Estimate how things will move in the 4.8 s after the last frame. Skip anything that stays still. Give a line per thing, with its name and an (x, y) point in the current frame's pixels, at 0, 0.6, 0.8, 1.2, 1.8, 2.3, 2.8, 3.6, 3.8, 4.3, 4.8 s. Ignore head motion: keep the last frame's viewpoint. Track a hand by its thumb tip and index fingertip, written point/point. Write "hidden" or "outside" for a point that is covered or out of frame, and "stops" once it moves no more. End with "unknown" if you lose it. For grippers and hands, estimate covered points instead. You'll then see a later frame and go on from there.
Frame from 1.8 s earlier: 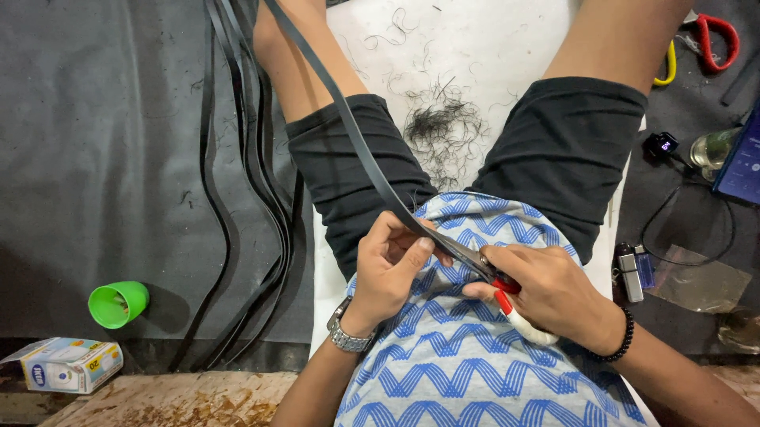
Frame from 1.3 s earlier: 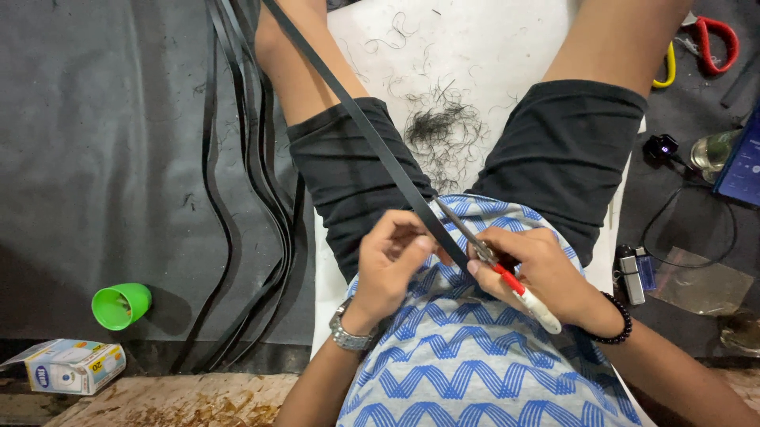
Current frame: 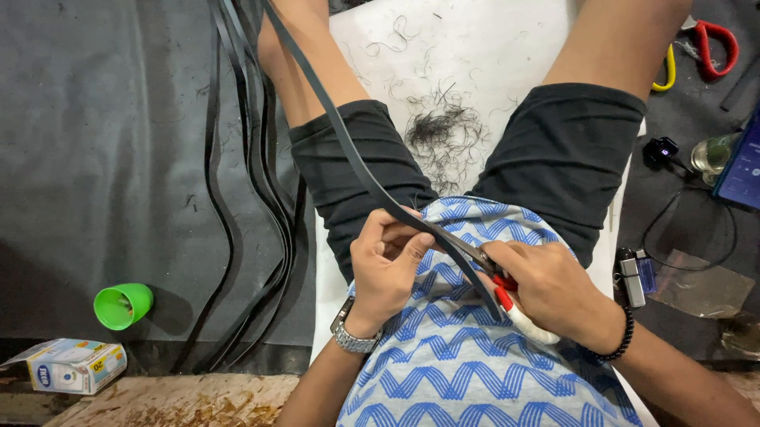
scissors with red and white-wrapped handles: (492, 269) (493, 269) (494, 267) (497, 265) (512, 261) (531, 257) (496, 265) (491, 254) (490, 253) (506, 238) (539, 251)
long black rubber strip: (362, 173) (359, 173) (359, 173) (369, 173) (376, 176) (367, 186) (373, 184) (373, 185) (372, 185) (379, 186) (390, 192)
left hand: (433, 232)/(420, 213) (429, 234)/(414, 216) (431, 236)/(414, 216) (443, 242)/(424, 213) (451, 248)/(433, 210) (392, 215)/(394, 202) (425, 224)/(425, 227) (425, 227)/(427, 224) (425, 228)/(427, 225) (423, 221)/(425, 219) (413, 217)/(413, 216)
right hand: (487, 279)/(484, 260) (487, 274)/(487, 261) (488, 275)/(491, 262) (495, 271)/(491, 256) (488, 257)/(490, 243) (493, 255)/(498, 264) (488, 271)/(486, 254) (490, 257)/(486, 245) (487, 255)/(488, 243) (477, 236)/(486, 232) (506, 255)/(507, 258)

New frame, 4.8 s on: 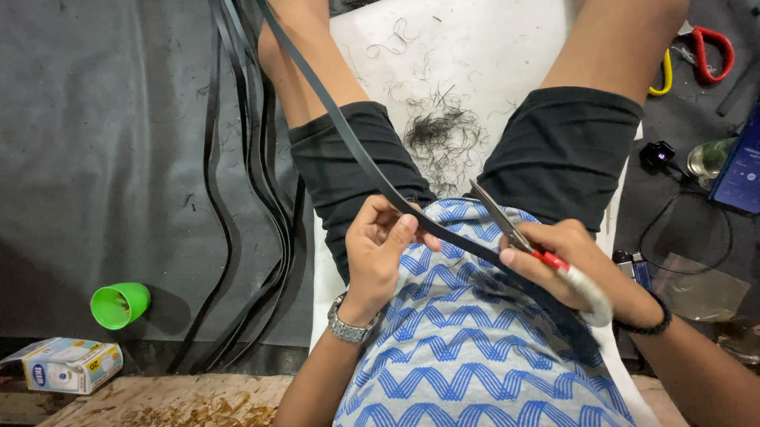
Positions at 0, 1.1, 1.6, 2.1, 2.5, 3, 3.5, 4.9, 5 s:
scissors with red and white-wrapped handles: (537, 253) (509, 263) (503, 261) (516, 245) (537, 250) (508, 271) (504, 269) (512, 256) (532, 253)
long black rubber strip: (389, 192) (403, 198) (397, 198) (397, 201) (399, 207) (406, 214) stops
left hand: (412, 218)/(413, 216) (442, 233)/(439, 233) (437, 237)/(437, 234) (436, 234)/(436, 233) (407, 217)/(406, 214) (439, 235)/(437, 234) (442, 242)/(441, 239) (399, 209)/(401, 205) (396, 210)/(396, 206)
right hand: (504, 256)/(505, 259) (500, 270)/(495, 252) (499, 264)/(498, 252) (486, 245)/(485, 239) (498, 253)/(505, 263) (496, 280)/(493, 259) (492, 276)/(494, 257) (482, 253)/(489, 255) (493, 262)/(504, 271)

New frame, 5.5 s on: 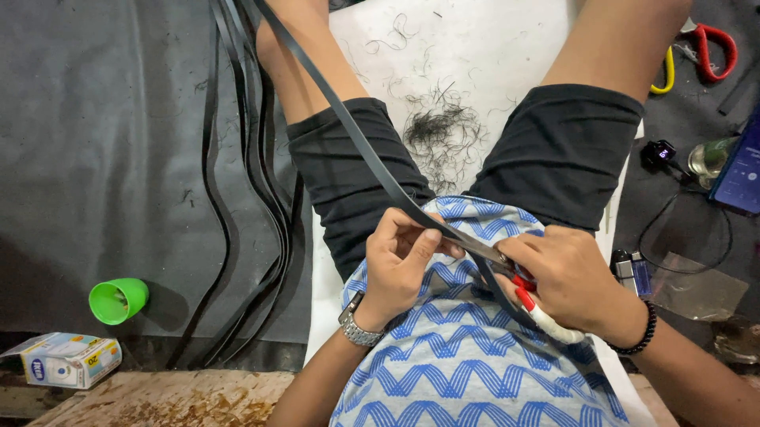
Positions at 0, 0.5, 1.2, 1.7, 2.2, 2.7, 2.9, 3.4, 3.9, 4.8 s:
scissors with red and white-wrapped handles: (511, 268) (501, 267) (514, 271) (511, 271) (500, 274) (497, 269) (498, 271) (486, 273) (490, 268) (505, 262)
long black rubber strip: (416, 213) (418, 218) (425, 225) (410, 224) (415, 226) (419, 228) (421, 228) (410, 228) (410, 226) (426, 233)
left hand: (438, 232)/(434, 228) (439, 239)/(440, 240) (445, 246)/(444, 246) (422, 235)/(415, 228) (437, 236)/(436, 238) (448, 244)/(449, 243) (450, 252)/(450, 241) (404, 225)/(404, 227) (416, 230)/(420, 231) (440, 245)/(443, 244)
right hand: (496, 274)/(504, 258) (493, 269)/(494, 256) (487, 270)/(487, 264) (490, 280)/(499, 264) (497, 277)/(494, 265) (483, 274)/(486, 263) (487, 273)/(488, 263) (471, 277)/(475, 261) (480, 273)/(482, 259) (485, 261)/(486, 251)

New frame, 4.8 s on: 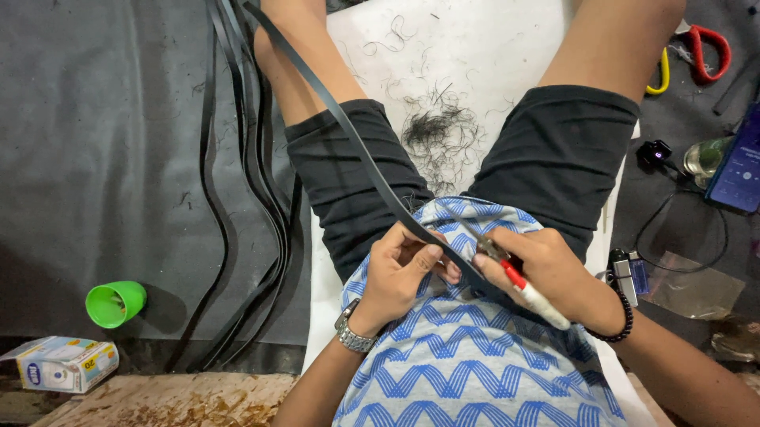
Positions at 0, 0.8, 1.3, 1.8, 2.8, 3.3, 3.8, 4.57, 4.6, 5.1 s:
long black rubber strip: (425, 234) (420, 230) (423, 231) (437, 237) (426, 230) (428, 235) (435, 236) (430, 234) (430, 234) (439, 244)
left hand: (440, 246)/(443, 244) (427, 231)/(426, 233) (442, 242)/(443, 241) (445, 246)/(446, 243) (429, 228)/(427, 230) (438, 239)/(437, 238) (402, 216)/(403, 213) (416, 225)/(416, 225) (415, 226)/(415, 226) (424, 233)/(422, 235)
right hand: (484, 260)/(486, 251) (480, 276)/(480, 256) (480, 271)/(481, 254) (485, 268)/(482, 261) (495, 273)/(493, 261) (486, 270)/(488, 259) (474, 273)/(475, 265) (481, 270)/(480, 252) (481, 270)/(481, 252) (476, 253)/(479, 245)

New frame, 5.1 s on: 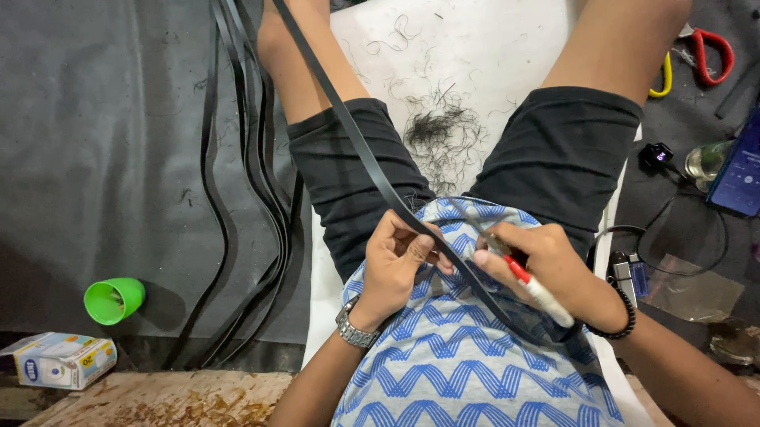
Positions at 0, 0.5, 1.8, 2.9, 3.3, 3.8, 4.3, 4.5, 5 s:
scissors with red and white-wrapped handles: (506, 256) (521, 259) (497, 265) (490, 269) (487, 267) (489, 277) (494, 271) (485, 268) (488, 266)
left hand: (427, 234)/(425, 235) (391, 208)/(394, 207) (433, 235)/(432, 235) (413, 227)/(413, 230) (427, 238)/(431, 240) (426, 234)/(425, 231) (397, 216)/(399, 217) (416, 226)/(418, 226) (415, 230)/(421, 230)
right hand: (479, 254)/(482, 246) (483, 256)/(486, 252) (470, 263)/(466, 254) (484, 275)/(485, 262) (478, 271)/(481, 262) (467, 273)/(470, 265) (477, 279)/(483, 259) (473, 271)/(475, 258) (480, 271)/(481, 255)

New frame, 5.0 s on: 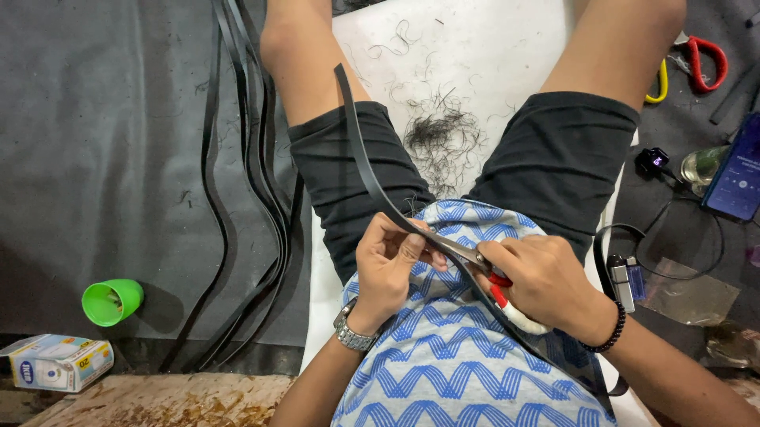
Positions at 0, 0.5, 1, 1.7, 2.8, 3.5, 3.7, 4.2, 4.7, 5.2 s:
scissors with red and white-wrapped handles: (488, 268) (499, 268) (518, 275) (486, 265) (491, 274) (485, 263) (489, 261) (497, 265) (511, 273) (487, 269)
long black rubber strip: (451, 257) (459, 264) (462, 269) (460, 268) (457, 258) (465, 272) (468, 273) (473, 279) (475, 285) (472, 286)
left hand: (417, 232)/(422, 232) (427, 236)/(430, 238) (381, 212)/(386, 206) (407, 225)/(411, 225) (416, 230)/(415, 222) (417, 225)/(417, 227) (416, 227)/(417, 230) (436, 239)/(437, 242) (365, 208)/(370, 208) (409, 226)/(413, 231)
right hand: (480, 273)/(482, 257) (484, 263)/(486, 252) (480, 273)/(483, 273) (479, 268)/(479, 254) (467, 269)/(463, 257) (477, 269)/(473, 251) (486, 268)/(482, 253) (480, 261)/(482, 252) (475, 276)/(475, 274) (480, 271)/(478, 256)

